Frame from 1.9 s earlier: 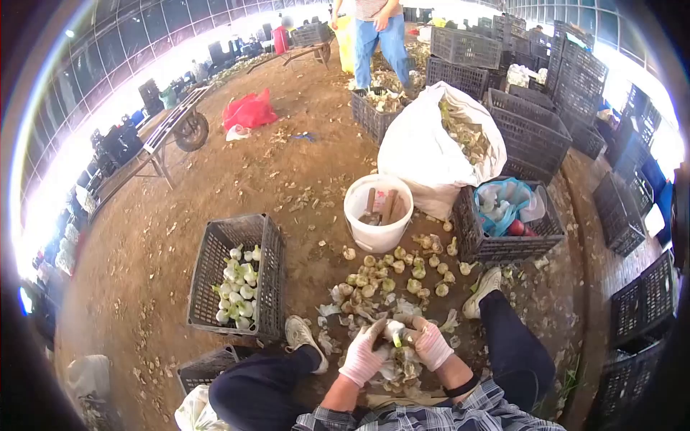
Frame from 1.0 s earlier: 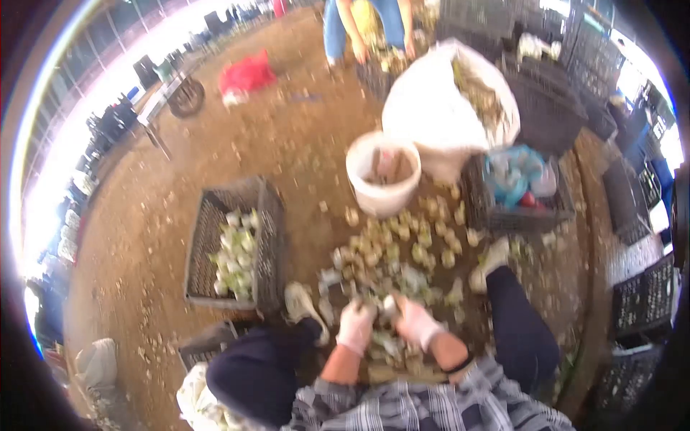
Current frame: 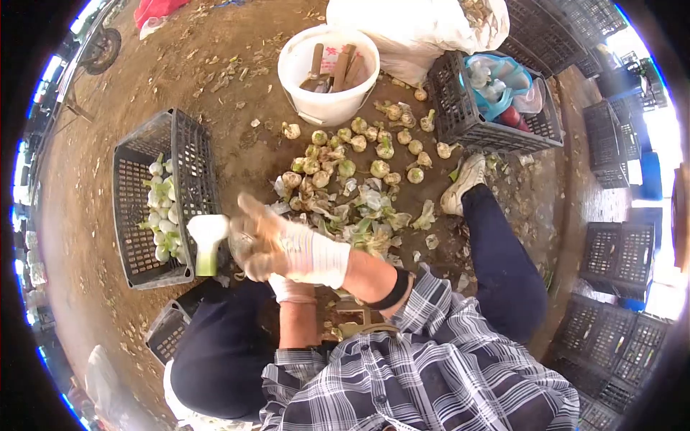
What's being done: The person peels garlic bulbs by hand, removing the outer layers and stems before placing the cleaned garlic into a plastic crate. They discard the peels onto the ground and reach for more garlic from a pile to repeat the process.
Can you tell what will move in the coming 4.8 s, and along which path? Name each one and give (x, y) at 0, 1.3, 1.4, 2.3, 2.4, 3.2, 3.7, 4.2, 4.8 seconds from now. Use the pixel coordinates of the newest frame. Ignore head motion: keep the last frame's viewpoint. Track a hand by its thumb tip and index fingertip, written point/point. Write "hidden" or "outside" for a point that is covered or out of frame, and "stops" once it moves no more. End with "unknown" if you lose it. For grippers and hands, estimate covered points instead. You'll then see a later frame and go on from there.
garlic bulb with green stem: (379, 168) (358, 261) (357, 262) (362, 262) (362, 259) (353, 260) (347, 250) (329, 257) hidden
left hand: (265, 247)/(279, 234) (380, 290)/(355, 248) (378, 294)/(354, 250) (374, 306)/(362, 259) (378, 305)/(363, 260) (332, 266)/(330, 265) (255, 258)/(263, 250) (315, 245)/(315, 243) (302, 234)/(304, 233)
right hand: (254, 271)/(236, 213) (375, 273)/(360, 255) (378, 278)/(362, 261) (378, 249)/(375, 237) (382, 250)/(383, 227) (368, 281)/(354, 256) (353, 279)/(338, 246) (339, 275)/(318, 243) (346, 176)/(346, 174)

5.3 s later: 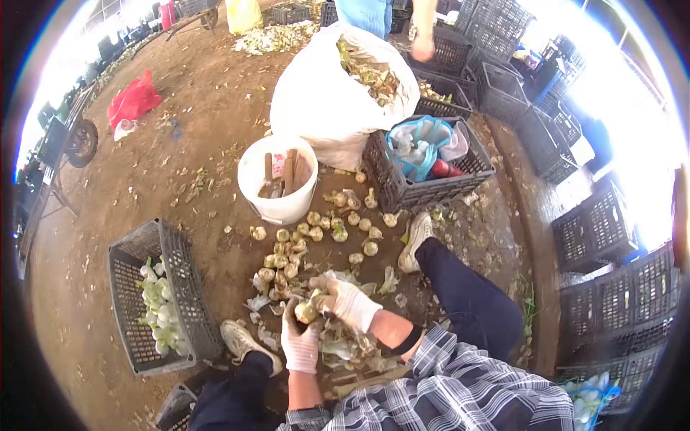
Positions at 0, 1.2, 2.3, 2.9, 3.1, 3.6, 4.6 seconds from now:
garlic bulb with green stem: (307, 310) (325, 332) (323, 330) (331, 310) (328, 332) (331, 331) (323, 328)
left hand: (322, 318)/(297, 297) (341, 344)/(317, 318) (316, 333)/(324, 317) (322, 332)/(309, 314) (342, 340)/(317, 314) (340, 350)/(318, 318) (317, 334)/(317, 331)
right hand: (318, 301)/(312, 291) (339, 333)/(330, 331) (335, 326)/(326, 322) (347, 312)/(341, 304) (345, 323)/(338, 316) (349, 324)/(348, 317) (332, 332)/(321, 313)

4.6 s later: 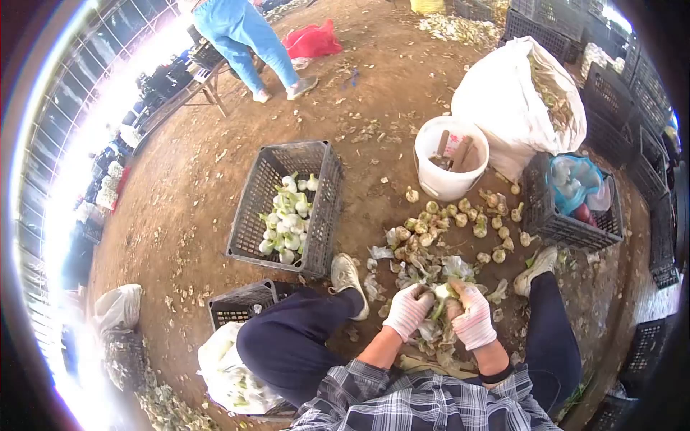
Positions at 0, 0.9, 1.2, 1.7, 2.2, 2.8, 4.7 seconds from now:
garlic bulb with green stem: (441, 293) (445, 288) (443, 296) (435, 297) (437, 309) (439, 299) hidden
left hand: (433, 296)/(433, 294) (413, 271)/(419, 269) (439, 289)/(440, 280) (426, 285)/(429, 270) (436, 296)/(439, 275) (422, 278)/(425, 278) (403, 275)/(385, 260)
right hand: (448, 300)/(451, 278) (454, 302)/(443, 282) (448, 301)/(455, 278) (453, 294)/(454, 278) (460, 291)/(456, 283) (438, 313)/(445, 283) (417, 253)/(417, 249)

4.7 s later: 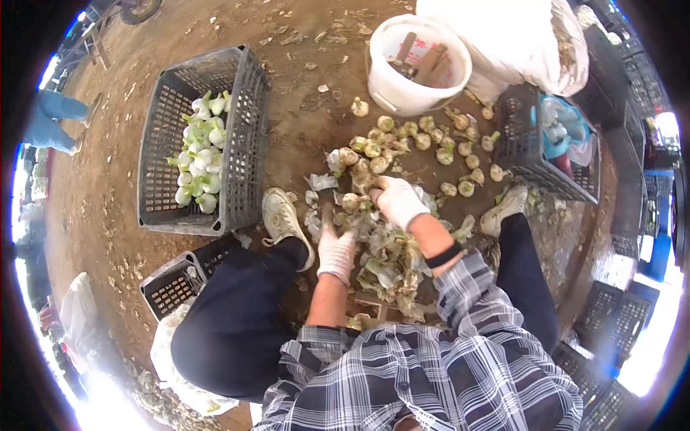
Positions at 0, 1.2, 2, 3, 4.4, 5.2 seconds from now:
garlic bulb with green stem: (354, 201) (426, 280) (418, 271) (417, 288) (425, 269) (415, 265)
left hand: (357, 224)/(331, 203) (438, 298)/(426, 262) (435, 294)/(426, 260) (433, 311)/(429, 261) (413, 272)/(411, 272) (404, 258)/(407, 250)
right hand: (374, 193)/(373, 186) (473, 303)/(448, 281) (443, 281)/(437, 266) (444, 285)/(437, 278) (441, 288)/(438, 269) (451, 286)/(412, 273)

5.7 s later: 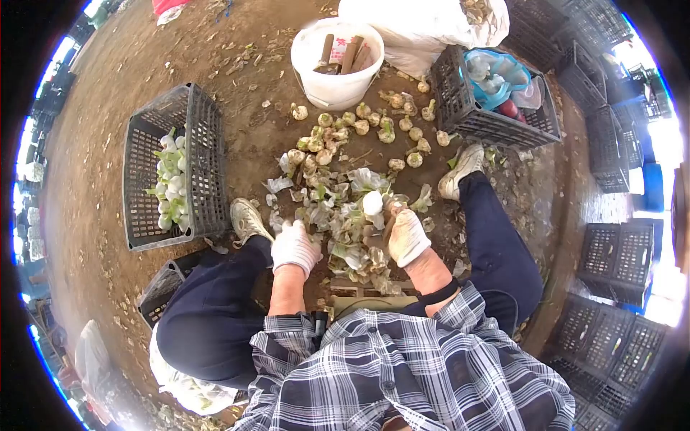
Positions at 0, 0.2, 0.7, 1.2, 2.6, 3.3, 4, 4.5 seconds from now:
garlic bulb with green stem: (372, 204) (352, 213) (307, 221) (179, 195) hidden hidden hidden hidden
garlic bulb with green stem: (397, 164) (397, 164) (397, 164) (393, 176) (347, 235) (342, 230) (343, 219) (353, 222)
left hand: (316, 241)/(299, 225) (339, 219)/(321, 201) (266, 201)/(307, 201) (168, 188)/(168, 182) (364, 259)/(338, 206) (370, 249)/(329, 201) (357, 231)/(340, 197) (365, 246)/(338, 197)
right hand: (389, 198)/(371, 202) (357, 219)/(354, 216) (396, 174)/(388, 163) (398, 183)/(395, 176) (370, 233)/(346, 218) (361, 226)/(351, 218) (366, 217)/(361, 209) (374, 236)/(359, 203)

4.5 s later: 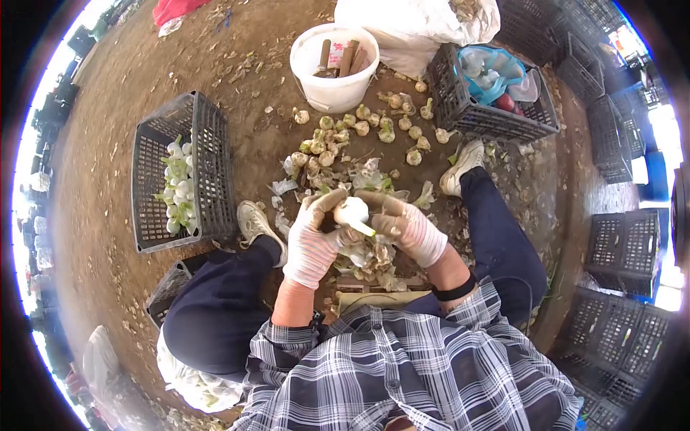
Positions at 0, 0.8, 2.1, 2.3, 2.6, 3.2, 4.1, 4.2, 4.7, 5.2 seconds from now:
garlic bulb with green stem: (413, 157) (413, 157) (403, 161) (351, 184) (351, 204) (350, 221) (339, 205) (341, 206) (345, 210) (360, 206)
left hand: (364, 236)/(336, 191) (327, 213)/(332, 212) (277, 182)/(276, 180) (354, 207)/(332, 176) (357, 222)/(336, 185) (358, 240)/(339, 202) (324, 210)/(328, 189) (326, 205)/(325, 188) (327, 222)/(330, 192) (353, 215)/(345, 197)
right hand: (372, 226)/(358, 196) (362, 228)/(352, 200) (403, 158)/(407, 157) (362, 175)/(360, 174) (356, 194)/(352, 188) (361, 220)/(346, 210) (347, 209)/(344, 197) (348, 210)/(347, 196) (364, 204)/(357, 193) (369, 215)/(363, 188)

